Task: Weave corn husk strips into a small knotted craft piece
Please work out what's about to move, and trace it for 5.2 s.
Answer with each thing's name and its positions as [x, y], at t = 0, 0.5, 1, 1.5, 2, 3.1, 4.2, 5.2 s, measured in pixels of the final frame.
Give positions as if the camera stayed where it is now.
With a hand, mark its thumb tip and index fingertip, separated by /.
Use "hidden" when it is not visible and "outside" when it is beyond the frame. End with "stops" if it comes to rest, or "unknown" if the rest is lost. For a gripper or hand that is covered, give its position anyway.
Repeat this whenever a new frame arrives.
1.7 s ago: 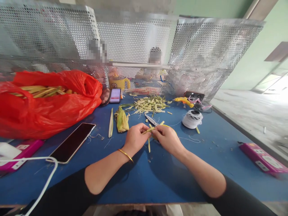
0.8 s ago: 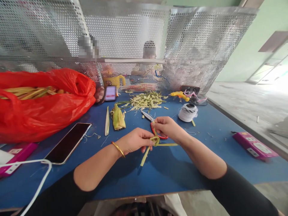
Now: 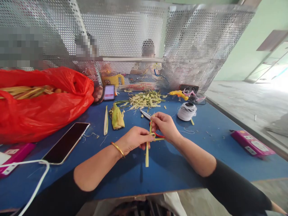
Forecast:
woven corn husk strips: [151, 137] [148, 128] [145, 125] [139, 122] [140, 121] [147, 127] [142, 117] [143, 119]
left hand: [157, 138]/[152, 144] [154, 128]/[150, 135] [152, 126]/[146, 130] [144, 118]/[143, 121] [145, 119]/[142, 123] [151, 123]/[150, 131] [148, 119]/[149, 119] [148, 121]/[145, 123]
right hand: [151, 116]/[153, 121] [150, 119]/[149, 120] [139, 137]/[141, 140] [139, 137]/[136, 133] [147, 127]/[151, 134] [157, 111]/[157, 113] [141, 128]/[144, 133] [146, 124]/[147, 128]

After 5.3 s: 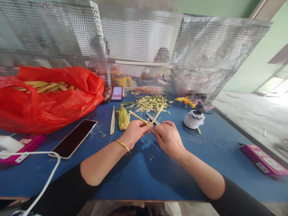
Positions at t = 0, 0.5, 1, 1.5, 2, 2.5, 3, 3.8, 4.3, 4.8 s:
woven corn husk strips: [151, 125] [150, 129] [153, 136] [154, 139] [153, 133] [154, 133] [152, 122] [155, 131] [155, 137] [157, 137]
left hand: [157, 126]/[152, 129] [155, 121]/[153, 131] [161, 137]/[156, 142] [159, 143]/[152, 150] [159, 126]/[158, 138] [159, 130]/[158, 137] [155, 124]/[156, 121] [161, 132]/[157, 137] [158, 137]/[151, 147] [159, 137]/[157, 147]
right hand: [153, 130]/[154, 137] [158, 120]/[158, 127] [158, 122]/[157, 128] [152, 131]/[153, 135] [166, 115]/[167, 113] [160, 119]/[158, 124] [148, 134]/[150, 141] [158, 121]/[157, 128] [153, 129]/[156, 136] [157, 126]/[159, 132]

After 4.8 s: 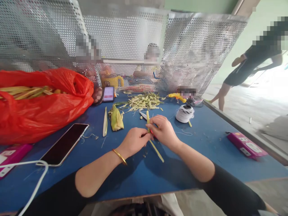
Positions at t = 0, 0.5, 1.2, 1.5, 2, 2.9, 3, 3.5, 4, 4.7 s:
woven corn husk strips: [149, 134] [148, 132] [143, 120] [140, 119] [140, 119] [144, 116] [143, 117] [142, 121] [143, 121] [146, 125]
left hand: [151, 134]/[149, 144] [154, 133]/[150, 139] [146, 124]/[148, 120] [143, 121]/[145, 119] [144, 120]/[146, 120] [139, 119]/[145, 117] [140, 122]/[146, 116] [145, 121]/[145, 118] [144, 121]/[144, 119] [147, 124]/[149, 122]
right hand: [148, 123]/[151, 129] [148, 119]/[150, 125] [138, 136]/[140, 143] [148, 122]/[147, 122] [151, 120]/[148, 117] [148, 120]/[151, 128] [148, 121]/[152, 129] [147, 125]/[149, 133] [149, 120]/[147, 119] [146, 122]/[146, 128]

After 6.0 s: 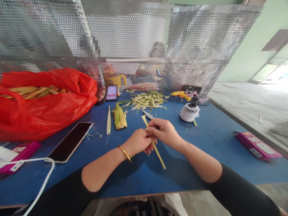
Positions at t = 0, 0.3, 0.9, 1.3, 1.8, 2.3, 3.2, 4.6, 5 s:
woven corn husk strips: [151, 136] [147, 131] [146, 125] [146, 125] [146, 123] [148, 124] [150, 126] [149, 126] [151, 133]
left hand: [159, 138]/[156, 145] [152, 127]/[153, 135] [150, 126]/[150, 129] [146, 124]/[150, 124] [150, 124]/[151, 123] [154, 127]/[154, 125] [153, 127]/[152, 132] [153, 127]/[153, 129] [152, 133]/[153, 139]
right hand: [146, 129]/[149, 132] [153, 121]/[154, 123] [149, 127]/[149, 132] [149, 128]/[151, 133] [143, 134]/[143, 136] [150, 122]/[152, 127] [154, 119]/[153, 124] [152, 125]/[153, 127] [150, 125]/[152, 129]

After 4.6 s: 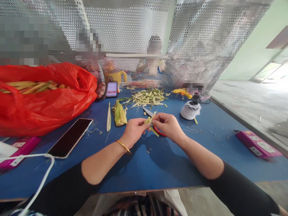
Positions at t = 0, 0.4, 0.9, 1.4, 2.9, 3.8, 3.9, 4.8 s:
woven corn husk strips: [150, 123] [152, 130] [158, 133] [155, 133] [146, 120] [146, 119] [147, 120] [152, 127]
left hand: [154, 124]/[153, 126] [152, 130]/[154, 136] [163, 135]/[161, 142] unknown
right hand: [153, 122]/[153, 124] [151, 122]/[153, 126] [154, 116]/[156, 121] [153, 116]/[155, 121] [144, 138]/[147, 142] [149, 124]/[151, 130] [150, 124]/[154, 130] [154, 117]/[155, 121]

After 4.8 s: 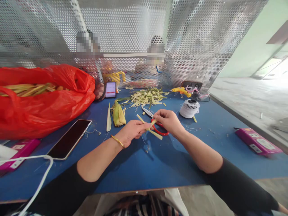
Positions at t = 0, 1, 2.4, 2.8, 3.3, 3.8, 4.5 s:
woven corn husk strips: [150, 127] [151, 127] [145, 119] [145, 119] [148, 126] [149, 132] [144, 115]
left hand: [155, 124]/[150, 131] [156, 123]/[155, 131] [154, 122]/[146, 125] [151, 118]/[146, 123] [153, 124]/[150, 130] [158, 129]/[153, 139] [151, 119]/[150, 118]
right hand: [152, 116]/[154, 120] [158, 110]/[157, 114] [149, 123]/[152, 131] [148, 124]/[151, 133] [149, 116]/[154, 124] [147, 122]/[148, 127] [144, 128]/[149, 134]

